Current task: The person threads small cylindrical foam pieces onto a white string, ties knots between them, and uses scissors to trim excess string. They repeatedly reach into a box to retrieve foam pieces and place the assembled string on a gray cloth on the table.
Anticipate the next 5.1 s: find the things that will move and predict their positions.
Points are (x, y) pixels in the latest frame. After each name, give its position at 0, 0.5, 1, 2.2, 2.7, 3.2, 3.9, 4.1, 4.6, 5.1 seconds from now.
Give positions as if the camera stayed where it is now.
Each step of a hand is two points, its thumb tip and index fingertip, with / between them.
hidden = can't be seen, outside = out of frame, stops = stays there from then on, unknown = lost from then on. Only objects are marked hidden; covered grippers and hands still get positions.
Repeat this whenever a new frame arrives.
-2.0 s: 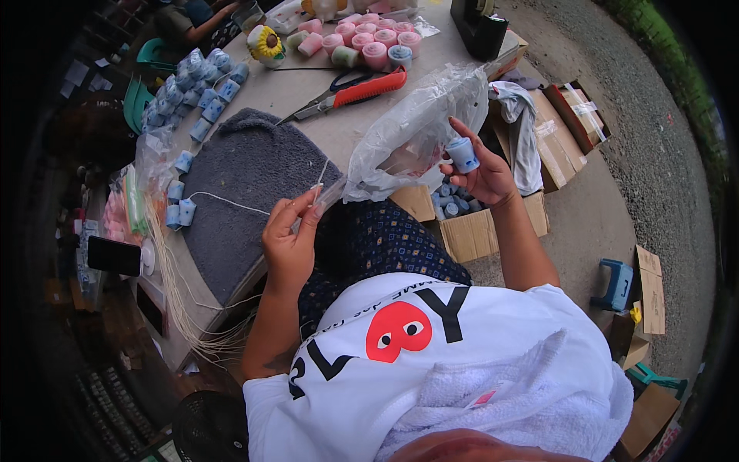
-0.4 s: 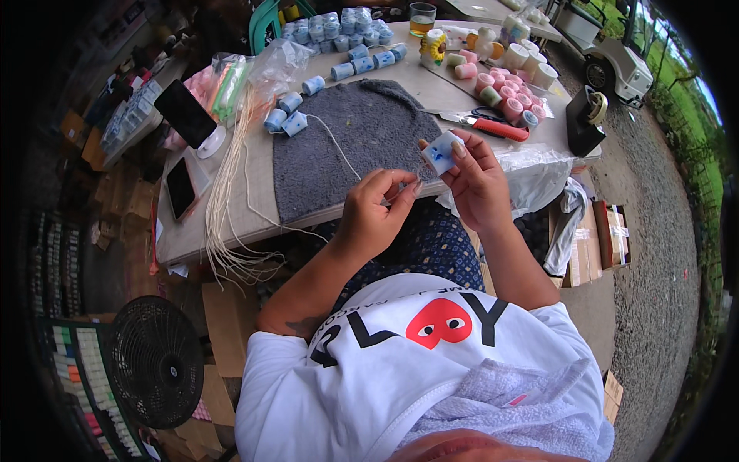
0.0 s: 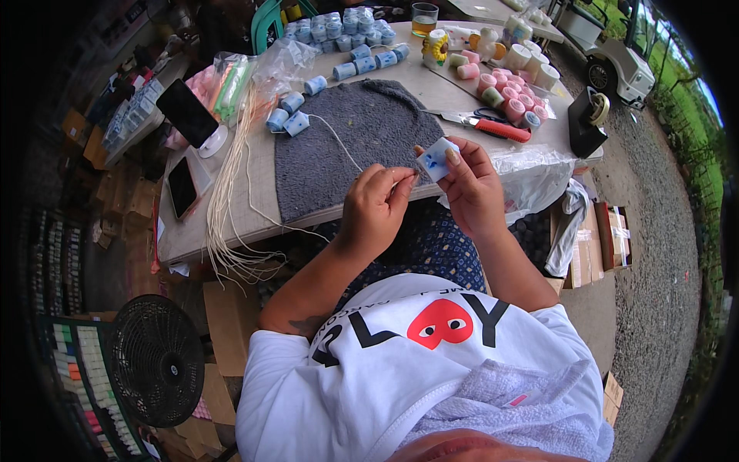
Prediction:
blue and white cylinder piece: (438, 159) (438, 158) (436, 159) (431, 161) (387, 189) (334, 132) stops
white string: (342, 146) (343, 144) (344, 145) (342, 142) (324, 132) (318, 177) (318, 162) stops
left hand: (411, 180)/(411, 172) (403, 184)/(401, 174) (404, 183)/(402, 173) (410, 186)/(406, 168) (371, 187)/(368, 179) (294, 171)/(293, 162) (413, 161)/(396, 121) (404, 171)/(393, 124) (402, 191)/(379, 128) (393, 186)/(365, 132)
right hand: (452, 154)/(447, 142) (447, 160)/(450, 140) (440, 166)/(450, 139) (438, 168)/(447, 141) (379, 214)/(402, 155) (364, 169)/(371, 128) (539, 224)/(557, 211) (472, 183)/(487, 150) (415, 185)/(411, 148) (456, 197)/(439, 173)

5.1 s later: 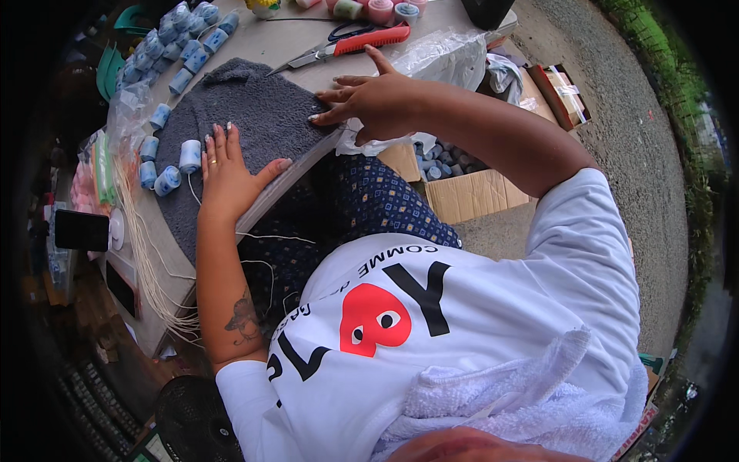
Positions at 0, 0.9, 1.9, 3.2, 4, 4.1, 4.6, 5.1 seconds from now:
blue and white cylinder piece: hidden hidden hidden (266, 167) (359, 125) (364, 125) (359, 102) (357, 117)
red utility knife: (358, 43) (358, 43) (358, 43) (356, 37) (456, 124) (460, 125) (464, 155) (435, 129)
left hand: (285, 162)/(232, 122) (279, 160)/(242, 122) (284, 159)/(246, 123) (286, 183)/(260, 149) (365, 145)/(370, 101) (369, 145)/(377, 101) (363, 113)/(356, 87) (374, 133)/(352, 99)
right hand: (358, 139)/(328, 121) (454, 125)/(458, 123) (436, 120)/(442, 115) (365, 44)/(348, 29) (454, 145)/(416, 127) (457, 146)/(420, 126) (449, 135)/(425, 110) (427, 137)/(399, 115)

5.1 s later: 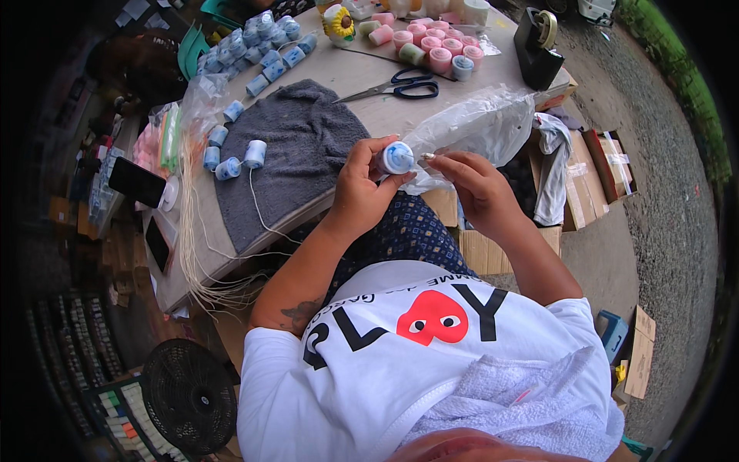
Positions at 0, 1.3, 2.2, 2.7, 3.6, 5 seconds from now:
blue and white cylinder piece: (396, 158) (350, 252) (222, 235) (230, 235) (232, 240) (242, 99)
white string: (256, 208) (256, 208) (267, 206) (264, 224) (274, 215) (183, 186)
red utility knife: (453, 179) (421, 77) (368, 62) stops
left hand: (409, 175)/(394, 141) (362, 269)/(359, 231) (218, 241)/(230, 214) (220, 242)/(238, 213) (237, 242)/(238, 221) (138, 279)/(148, 258)
right hand: (455, 185)/(430, 162) (375, 92)/(340, 87) (285, 224)/(265, 221) (275, 235)/(259, 232) (273, 234)/(261, 231) (262, 104)/(246, 82)

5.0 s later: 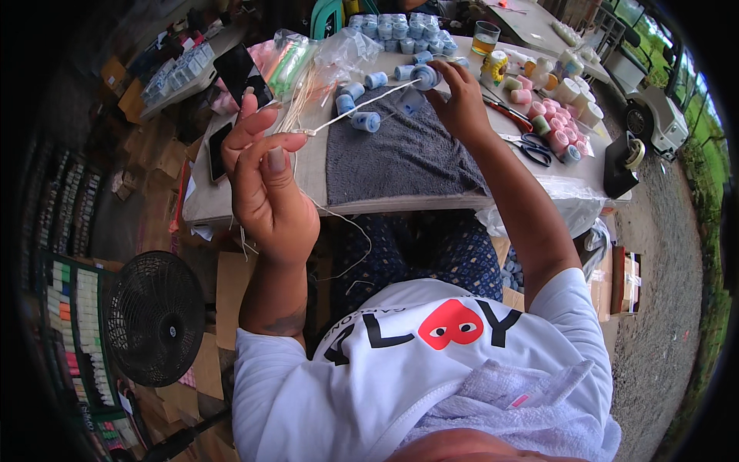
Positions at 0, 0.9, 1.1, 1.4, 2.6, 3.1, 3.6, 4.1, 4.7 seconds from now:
blue and white cylinder piece: (425, 77) (434, 118) stops
blue and white cylinder piece: hidden hidden hidden hidden (541, 269) (445, 203) (444, 200) (526, 208) (558, 237)
white string: (358, 106) (422, 176) (396, 180) (382, 178) (425, 148) (424, 152) (422, 157) (427, 165) (427, 165)
strand of blue cylinder pieces: (356, 92) (398, 86) stops
left hand: (276, 152)/(300, 141) (431, 160)/(438, 147) (410, 152)/(407, 136) (401, 148)/(398, 138) (463, 187)/(474, 179) (448, 222)/(445, 185) (447, 217)/(447, 185) (525, 222)/(528, 207) (572, 217)/(564, 235)
right hand: (426, 92)/(427, 65) (569, 264)/(562, 258) (526, 284)/(529, 280) (530, 258)/(534, 257) (554, 267)/(536, 265) (472, 187)/(455, 198) (598, 241)/(608, 243) (579, 277)/(580, 280) (576, 233)/(579, 227)

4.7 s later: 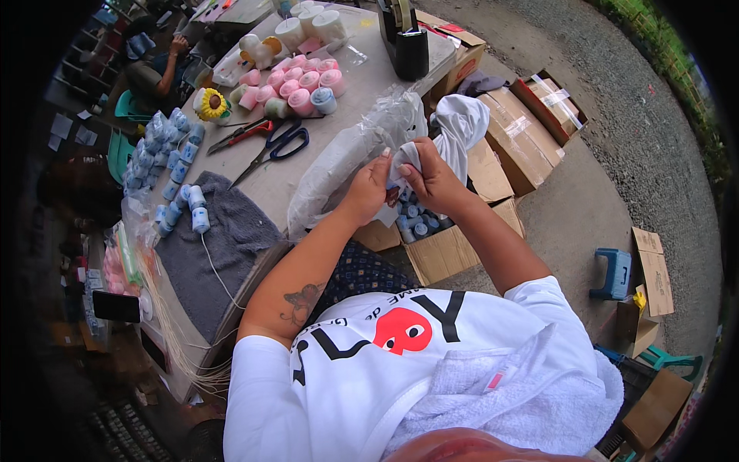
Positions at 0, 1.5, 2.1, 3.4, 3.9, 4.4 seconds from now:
blue and white cylinder piece: (394, 182) (279, 250) (199, 315) outside (186, 313) (191, 314)
white string: (216, 273) (216, 273) (216, 273) (216, 273) (219, 262) (223, 258)
pale gray-white rag: (450, 141) (477, 156) (390, 217) stops
left hand: (387, 151)/(403, 170) (263, 256)/(288, 223) (211, 325)/(191, 296) outside/(233, 454) (175, 327)/(182, 300) (181, 326)/(183, 302)
right hand: (400, 167)/(402, 155) (459, 168)/(462, 150) unknown

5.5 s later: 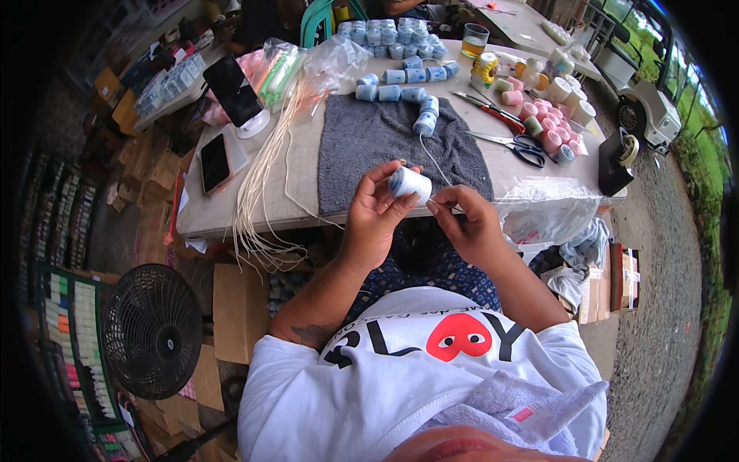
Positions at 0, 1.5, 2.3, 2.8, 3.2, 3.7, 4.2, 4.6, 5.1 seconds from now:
blue and white cylinder piece: (410, 186) (421, 193) (371, 39) outside (320, 92) (607, 108) (438, 252) (389, 232) (395, 228)
white string: (438, 165) (436, 163) (284, 115) (286, 101) (265, 143) (491, 148) (413, 204) (416, 212) (429, 213)
strand of blue cylinder pieces: (389, 94) (389, 94) (382, 83) (403, 71) (403, 88) stops
left hand: (409, 198)/(401, 163) (416, 205)/(410, 167) (153, 240)/(165, 230) (160, 221)/(172, 216) (229, 240)/(226, 186) (443, 162)/(452, 144) (438, 275)/(444, 219) (405, 246)/(393, 201) (403, 248)/(400, 211)
right hand: (435, 209)/(438, 202) (424, 222)/(437, 193) (373, 50)/(374, 20) (414, 2)/outside (314, 115)/(319, 77) (607, 130)/(576, 81) (430, 274)/(432, 254) (471, 238)/(463, 238) (495, 243)/(481, 240)

